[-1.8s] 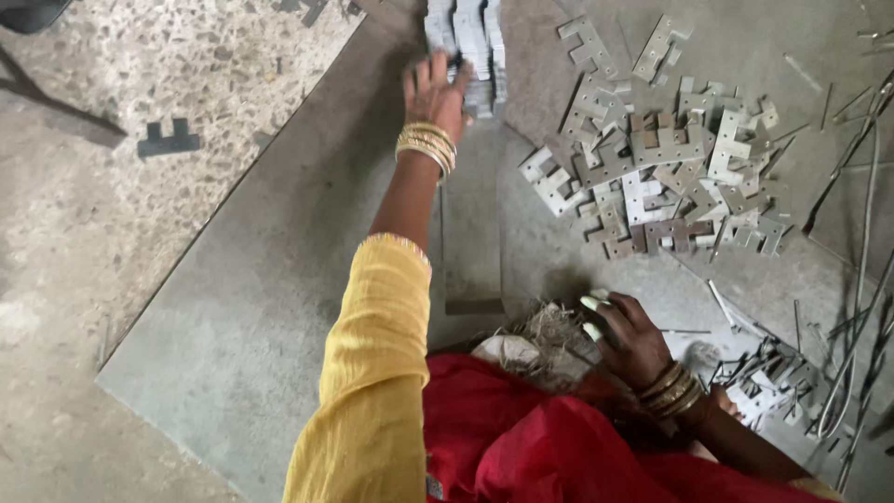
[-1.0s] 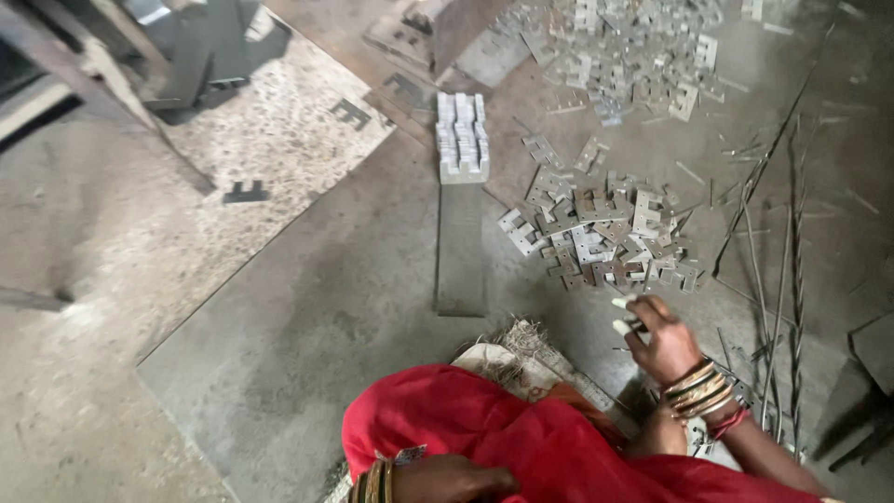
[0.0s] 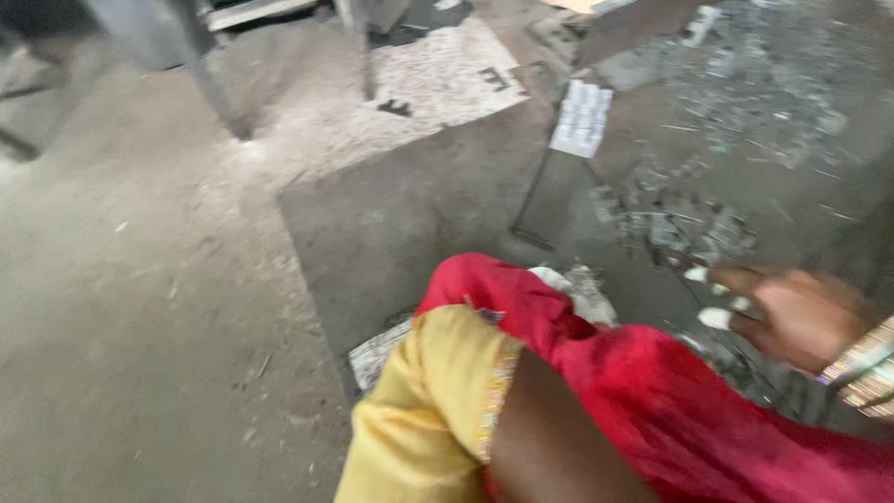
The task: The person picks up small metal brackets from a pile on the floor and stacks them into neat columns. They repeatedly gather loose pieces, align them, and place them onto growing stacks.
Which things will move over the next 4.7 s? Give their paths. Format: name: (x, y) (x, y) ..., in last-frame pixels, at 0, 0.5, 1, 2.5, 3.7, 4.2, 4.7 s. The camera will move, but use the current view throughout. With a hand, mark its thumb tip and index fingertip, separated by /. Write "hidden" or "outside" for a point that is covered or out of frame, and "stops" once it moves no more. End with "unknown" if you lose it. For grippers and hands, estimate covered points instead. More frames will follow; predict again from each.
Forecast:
bunch of notched metal brackets: hidden hidden hidden hidden (669, 217) (694, 195) (616, 175)
heap of loose metal brackets: (670, 224) (670, 224) (670, 224) (634, 225) (653, 229) stops
left hand: (462, 163)/(467, 125) (630, 194)/(690, 135) (414, 393)/(452, 315) (607, 204)/(611, 177) (673, 209)/(670, 200) (693, 138)/(706, 190) (624, 171)/(623, 163)
right hand: (722, 323)/(705, 273) (643, 264)/(625, 222) (764, 295)/(742, 252) (694, 229)/(705, 219) (711, 221)/(711, 210) (758, 194)/(761, 175) (690, 225)/(711, 217)

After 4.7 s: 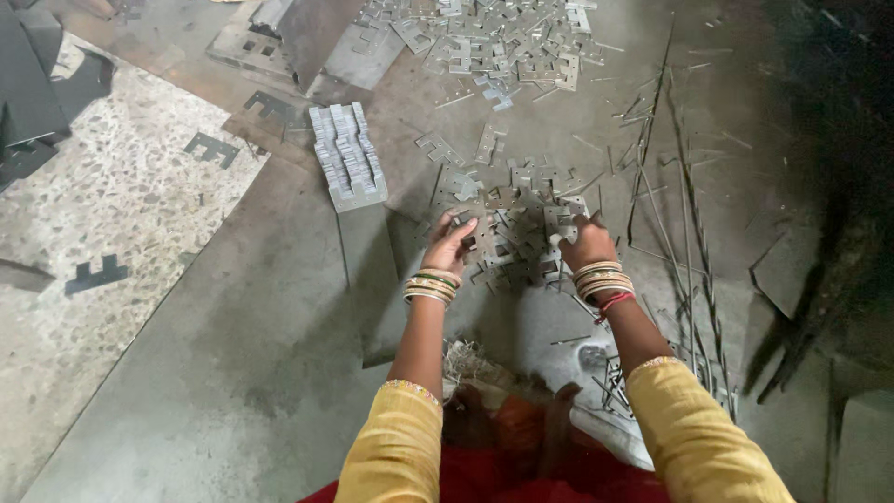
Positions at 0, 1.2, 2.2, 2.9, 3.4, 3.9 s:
bunch of notched metal brackets: (465, 228) (447, 256) (425, 255) (418, 250) (423, 254) (427, 256)
left hand: (472, 222)/(467, 210) (435, 223)/(458, 233) (407, 223)/(435, 232) (404, 224)/(414, 225) (387, 230)/(419, 224) (399, 225)/(441, 234)
right hand: (561, 242)/(577, 223) (513, 239)/(494, 218) (467, 233)/(445, 206) (470, 227)/(465, 205) (476, 263)/(486, 257) (464, 239)/(471, 210)

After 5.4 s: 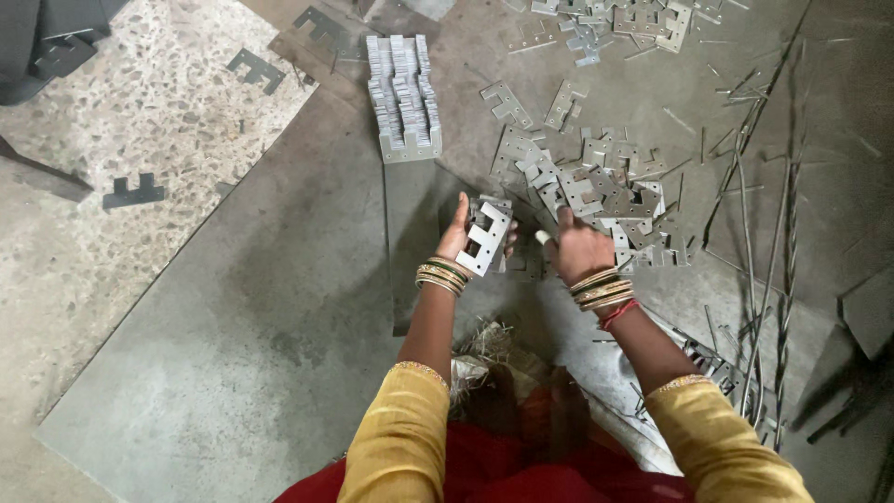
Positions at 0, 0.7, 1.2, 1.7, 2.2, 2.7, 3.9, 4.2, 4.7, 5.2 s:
bunch of notched metal brackets: (485, 235) (462, 213) (464, 221) (528, 237) (521, 244) stops
left hand: (460, 195)/(506, 211) (415, 185)/(459, 191) (422, 187)/(472, 196) (492, 199)/(542, 218) (517, 213)/(537, 227) (496, 202)/(528, 215) (504, 205)/(534, 226) (497, 200)/(536, 223) (500, 206)/(536, 227) (515, 211)/(532, 222)
right hand: (546, 243)/(565, 210) (518, 220)/(520, 202) (523, 243)/(528, 233) (592, 173)/(594, 158) (592, 236)/(600, 218) (569, 206)/(591, 193) (575, 228)/(600, 209) (585, 237)/(590, 208) (606, 193)/(610, 172) (612, 192)/(618, 176)

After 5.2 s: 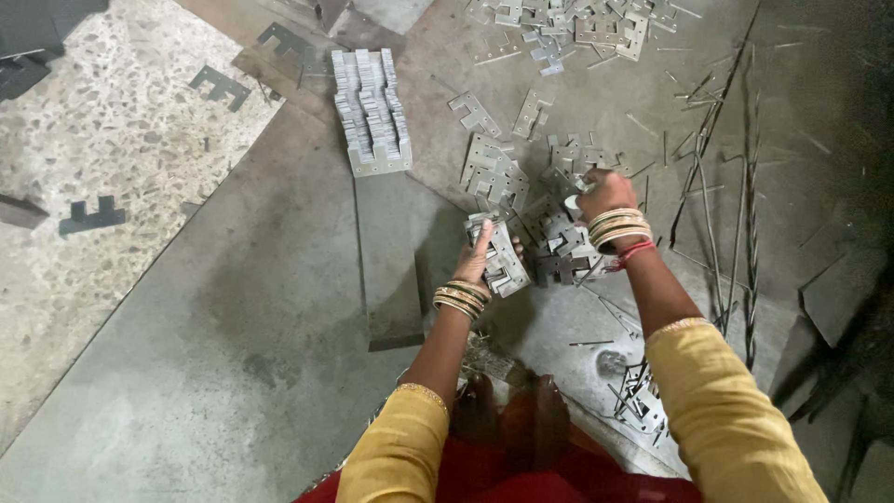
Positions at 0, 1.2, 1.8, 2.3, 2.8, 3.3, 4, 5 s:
left hand: (487, 220)/(505, 231) (487, 217)/(515, 233) (478, 218)/(505, 230) (505, 234)/(519, 242) (509, 233)/(526, 249) (506, 233)/(519, 242) (494, 234)/(512, 236) (507, 236)/(520, 239)
right hand: (581, 199)/(586, 183) (548, 236)/(575, 208) (557, 245)/(557, 219) (578, 262)/(589, 256) (590, 242)/(623, 221) (588, 241)/(595, 232) (541, 295)/(552, 281) (573, 275)/(543, 257)

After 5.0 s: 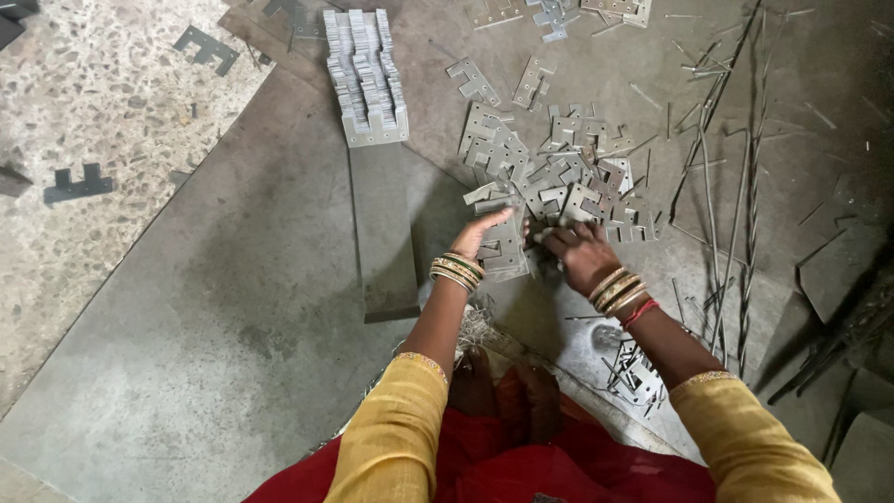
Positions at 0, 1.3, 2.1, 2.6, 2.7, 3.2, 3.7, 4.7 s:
bunch of notched metal brackets: (500, 238) (504, 233) (500, 238) (497, 233) (489, 233) (490, 234) (541, 262) (508, 253)
left hand: (507, 212)/(520, 215) (487, 202)/(509, 209) (504, 210)/(516, 220) (500, 206)/(515, 210) (492, 202)/(505, 209) (481, 200)/(504, 212) (521, 279)/(524, 256) (451, 196)/(492, 197)
right hand: (573, 253)/(544, 235) (565, 219)/(576, 207) (577, 211)/(574, 197) (548, 259)/(527, 232) (549, 258)/(533, 228) (542, 248)/(539, 230) (551, 290)/(562, 224) (508, 280)/(542, 230)

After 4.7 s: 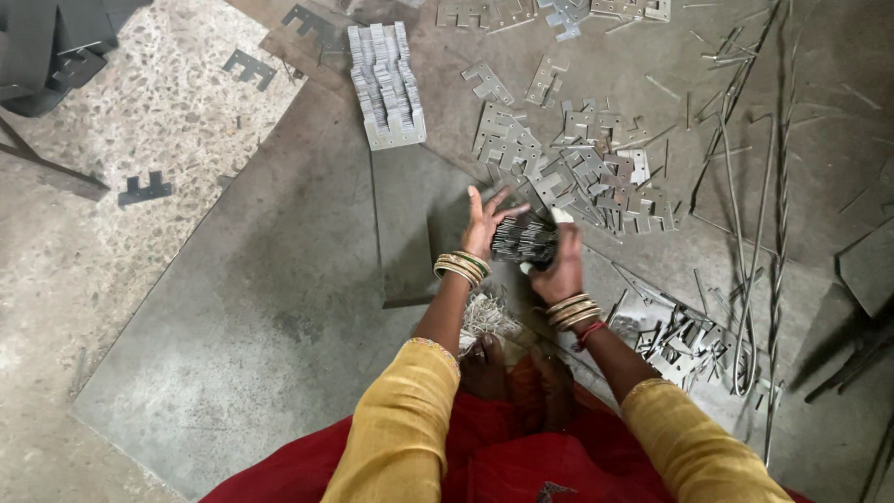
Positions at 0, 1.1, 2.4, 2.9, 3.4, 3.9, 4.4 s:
bunch of notched metal brackets: (525, 239) (538, 249) (400, 134) (410, 144) stops
heap of loose metal brackets: (576, 168) (576, 168) (576, 168) (572, 169) (574, 184) (583, 206) (601, 214)
left hand: (470, 187)/(512, 188) (519, 263)/(533, 231) (406, 153)/(406, 112) (507, 176)/(490, 129) (533, 186)/(531, 138) (554, 182)/(547, 169) (552, 178)/(538, 171)
right hand: (528, 267)/(560, 217) (534, 274)/(566, 226) (528, 277)/(553, 233) (617, 207)/(633, 187) (610, 215)/(625, 180) (584, 214)/(589, 197) (571, 217)/(575, 197)

